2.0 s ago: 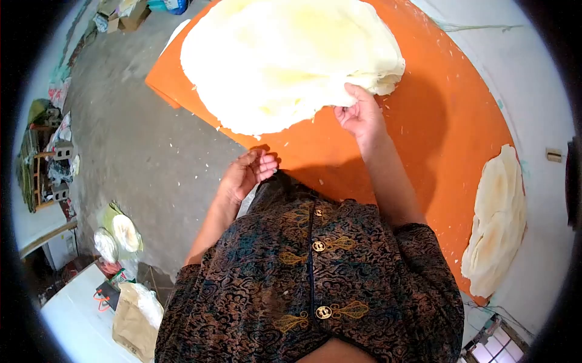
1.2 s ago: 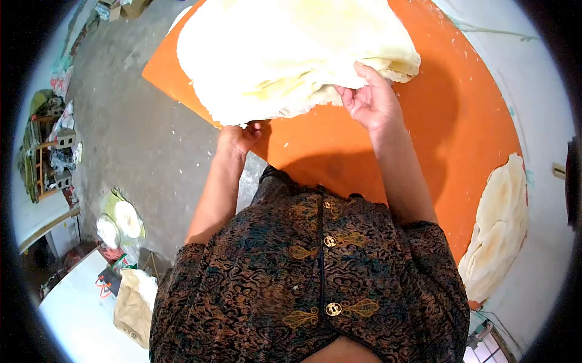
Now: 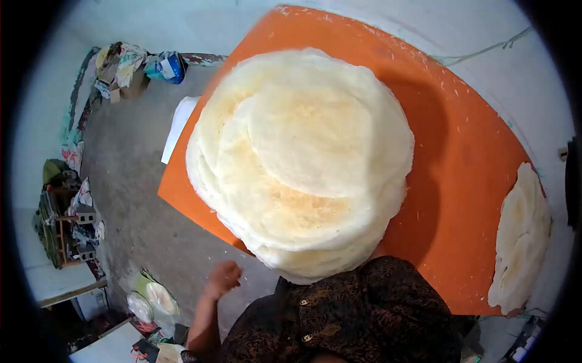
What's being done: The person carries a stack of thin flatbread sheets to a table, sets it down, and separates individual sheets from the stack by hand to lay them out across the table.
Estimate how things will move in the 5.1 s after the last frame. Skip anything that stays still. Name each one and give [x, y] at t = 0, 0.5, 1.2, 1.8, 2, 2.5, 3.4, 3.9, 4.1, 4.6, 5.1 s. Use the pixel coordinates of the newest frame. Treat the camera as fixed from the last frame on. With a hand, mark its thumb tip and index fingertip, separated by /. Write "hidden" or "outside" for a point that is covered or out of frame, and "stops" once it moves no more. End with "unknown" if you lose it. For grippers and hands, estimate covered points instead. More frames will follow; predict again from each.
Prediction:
stack of thin round flatbreads: [300, 163] [402, 149] [310, 156] stops
thin round flatbread sheets: hidden hidden [332, 147] [332, 147] [341, 149] [400, 38] [333, 115] [336, 115] stops
left hand: [240, 266]/[239, 270] [421, 177]/[387, 121] [240, 247]/[267, 244] [252, 254]/[275, 258] [261, 253]/[281, 257] [248, 250]/[265, 253] [262, 140]/[265, 144] [263, 134]/[261, 139] [264, 130]/[261, 135] [263, 127]/[262, 135] [272, 126]/[279, 133]
right hand: [356, 197]/[359, 194] [420, 220]/[421, 210] [347, 189]/[358, 162] [339, 226]/[333, 210] [339, 218]/[335, 207] [433, 69]/[425, 65] [305, 165]/[304, 146] [303, 165]/[305, 146] [304, 165]/[305, 146] [300, 161]/[301, 145] [307, 150]/[311, 143]

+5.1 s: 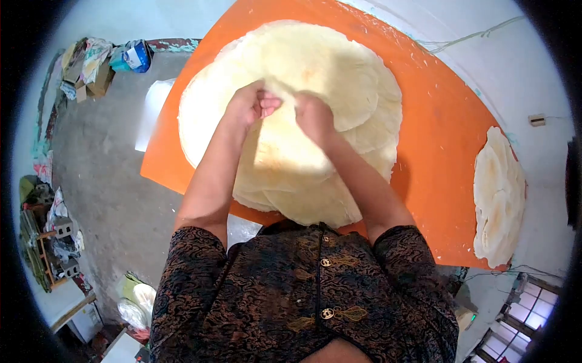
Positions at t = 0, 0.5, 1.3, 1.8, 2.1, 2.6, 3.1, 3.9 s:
thin round flatbread sheets: [320, 77] [320, 46] [290, 116] [289, 119] [291, 121] [290, 113] [350, 31] [349, 90]
left hand: [262, 84]/[269, 91] [222, 181]/[225, 181] [230, 188]/[236, 188] [232, 181]/[236, 181] [225, 176]/[229, 178] [218, 186]/[223, 190] [281, 153]/[288, 153] [307, 129]/[314, 131]
right hand: [296, 106]/[298, 100] [330, 81]/[316, 70] [279, 179]/[269, 166] [276, 183]/[268, 171] [277, 186]/[266, 172] [274, 172]/[271, 164] [373, 66]/[363, 52] [349, 146]/[346, 130]

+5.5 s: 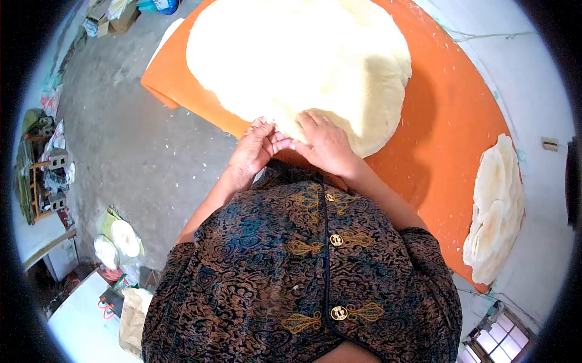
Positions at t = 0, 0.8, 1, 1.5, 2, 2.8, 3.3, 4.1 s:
thin round flatbread sheets: [323, 77] [401, 25] outside [298, 56] [298, 52] [304, 50] outside [282, 25]
left hand: [271, 120]/[275, 121] [241, 113]/[244, 116] [229, 105]/[229, 107] [221, 96]/[224, 98] [224, 84]/[225, 90] [225, 72]/[237, 77] [241, 64]/[249, 66] [225, 67]/[224, 67]
right hand: [294, 138]/[304, 116] [428, 13]/[426, 5] [363, 6]/outside [272, 94]/[270, 95] [269, 89]/[270, 87] [267, 89]/[274, 78] outside [259, 65]/[258, 64]

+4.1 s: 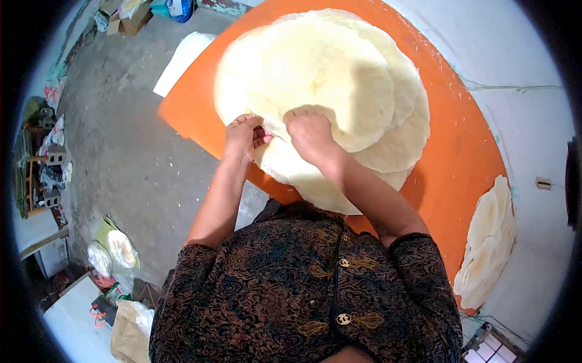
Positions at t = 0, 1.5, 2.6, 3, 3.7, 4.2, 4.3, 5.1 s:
thin round flatbread sheets: [325, 83] [373, 65] [378, 70] [407, 47] [400, 110] [398, 117] [396, 115] [366, 147]
left hand: [259, 118]/[258, 118] [312, 90]/[317, 94] [323, 78]/[326, 77] [326, 129]/[333, 133] [344, 131]/[342, 133] [340, 128]/[348, 133] [342, 129]/[349, 134] [291, 185]/[290, 184]
right hand: [297, 125]/[295, 123] [366, 95]/[363, 94] [359, 108]/[365, 101] [431, 51]/[430, 35] [388, 140]/[387, 137] [375, 155]/[380, 148] [374, 153]/[378, 146] [345, 191]/[341, 183]

